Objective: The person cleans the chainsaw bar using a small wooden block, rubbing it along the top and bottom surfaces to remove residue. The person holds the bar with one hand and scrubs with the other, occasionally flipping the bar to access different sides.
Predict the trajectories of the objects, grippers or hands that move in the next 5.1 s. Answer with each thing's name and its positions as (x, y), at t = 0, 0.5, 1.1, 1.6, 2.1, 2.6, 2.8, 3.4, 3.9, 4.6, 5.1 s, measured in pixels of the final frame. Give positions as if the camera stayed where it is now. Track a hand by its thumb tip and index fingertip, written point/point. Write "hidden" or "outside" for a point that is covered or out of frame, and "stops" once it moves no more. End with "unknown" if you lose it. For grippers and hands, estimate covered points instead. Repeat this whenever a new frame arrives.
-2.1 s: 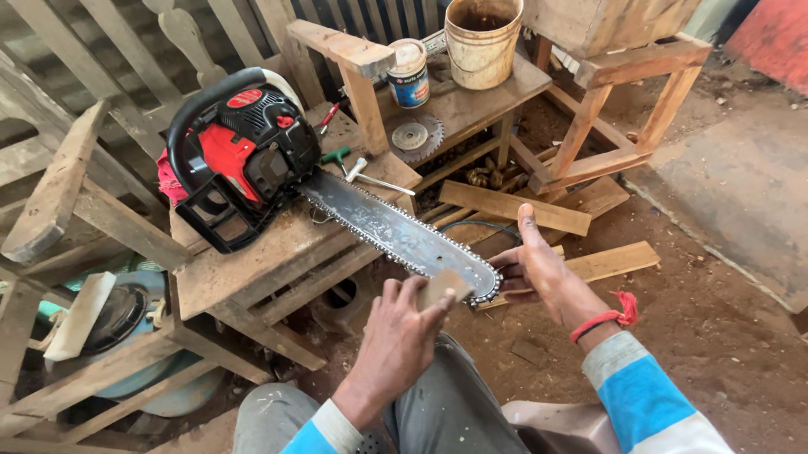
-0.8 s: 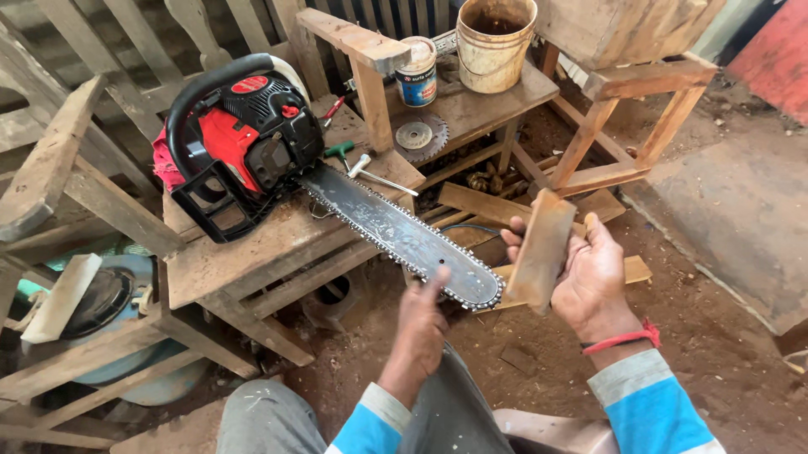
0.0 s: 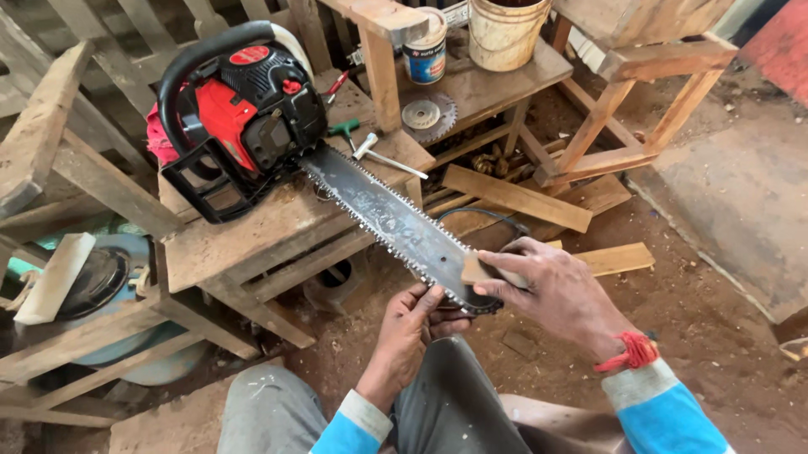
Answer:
small rectangular tan block: (497, 267) (476, 255) (496, 272) (498, 271) (452, 228) (480, 253) (451, 230) (462, 245) (520, 294) (528, 288) (520, 285)
left hand: (436, 289)/(453, 291) (424, 289)/(443, 292) (422, 287)/(438, 285) stops
right hand: (482, 292)/(481, 253) (443, 274)/(439, 255) (467, 297)/(455, 275) (472, 296)/(466, 276) (423, 248)/(415, 234) (452, 278)/(441, 268) (431, 256)/(419, 246) (429, 263)/(431, 257) (489, 318)/(474, 291) stops

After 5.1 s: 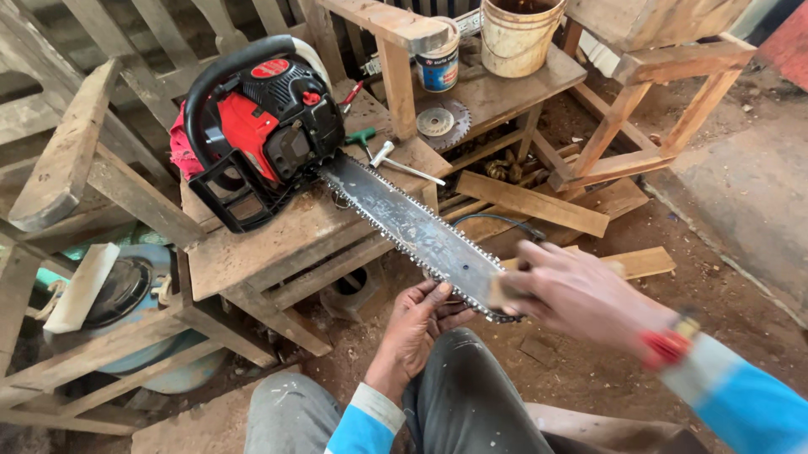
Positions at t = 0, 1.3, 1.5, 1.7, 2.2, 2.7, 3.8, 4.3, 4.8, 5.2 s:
small rectangular tan block: (545, 282) (555, 293) (520, 266) (446, 216) (547, 291) (428, 203) (474, 242) (474, 254) (460, 234) (518, 269)
left hand: (444, 285)/(457, 285) (447, 287)/(460, 288) (445, 287)/(459, 289) (447, 286)/(457, 290) (443, 289)/(455, 288) (445, 293)/(453, 294) (426, 284)/(436, 280) (427, 280)/(436, 279) (425, 278)/(433, 278) (422, 271)/(432, 272)
right hand: (514, 310)/(501, 286) (525, 317)/(505, 290) (497, 290)/(484, 277) (422, 237)/(410, 233) (513, 318)/(497, 286) (392, 227)/(388, 218) (445, 257)/(447, 255) (447, 268)/(448, 261) (430, 244)/(439, 244) (484, 291)/(474, 275)

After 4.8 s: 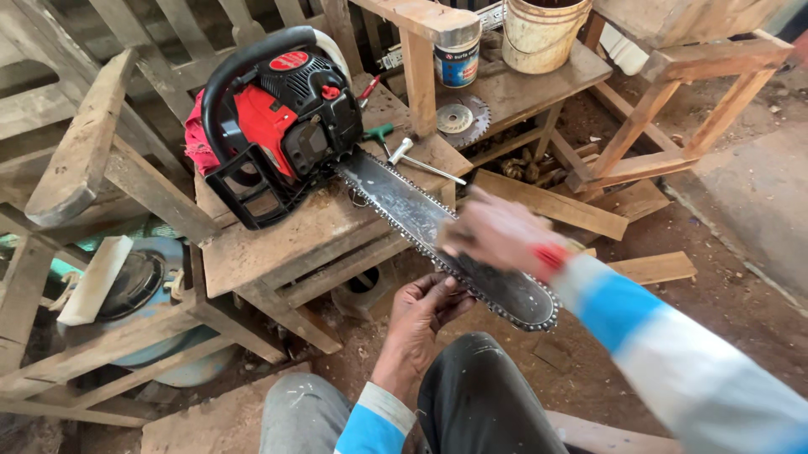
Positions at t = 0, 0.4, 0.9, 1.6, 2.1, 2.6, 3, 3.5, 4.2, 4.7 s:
small rectangular tan block: (486, 235) (550, 274) (514, 242) (534, 255) (534, 257) (539, 255) (524, 236) (571, 197) (534, 207) (556, 261)
red-handled paintbrush: (366, 92) (366, 92) (366, 92) (366, 92) (366, 92) (366, 92) (366, 92) (366, 92) (366, 92) (329, 55)
left hand: (447, 280)/(455, 280) (445, 273)/(454, 274) (449, 274)/(457, 275) (447, 272)/(457, 275) (446, 272)/(455, 278) (446, 270)/(456, 276) (448, 269)/(457, 277) (457, 263)/(464, 269) (452, 246)/(446, 262) (349, 107)/(342, 102)
right hand: (454, 244)/(463, 244) (513, 297)/(501, 279) (487, 261)/(485, 257) (502, 277)/(495, 260) (507, 279)/(498, 262) (512, 273)/(504, 258) (499, 253)/(499, 239) (611, 148)/(558, 158) (572, 153)/(515, 170) (597, 185)/(520, 207)

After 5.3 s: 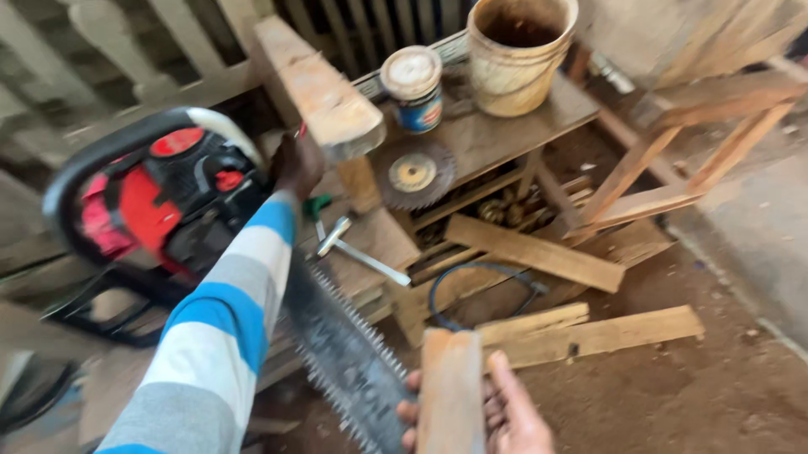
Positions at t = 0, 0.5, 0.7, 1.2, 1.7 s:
small rectangular tan block: (451, 397) (511, 333) (528, 327) (582, 293) (611, 292)
red-handled paintbrush: (300, 134) (366, 165) (360, 215) (423, 243) (423, 244)
left hand: (305, 146)/(308, 149) (377, 199)/(374, 192) (379, 220)/(366, 215) (415, 263)/(412, 256) (441, 265)/(440, 256)
right hand: (505, 356)/(438, 347) (555, 286)/(503, 278) (574, 285)/(518, 280) (642, 265)/(578, 248) (673, 268)/(610, 248)

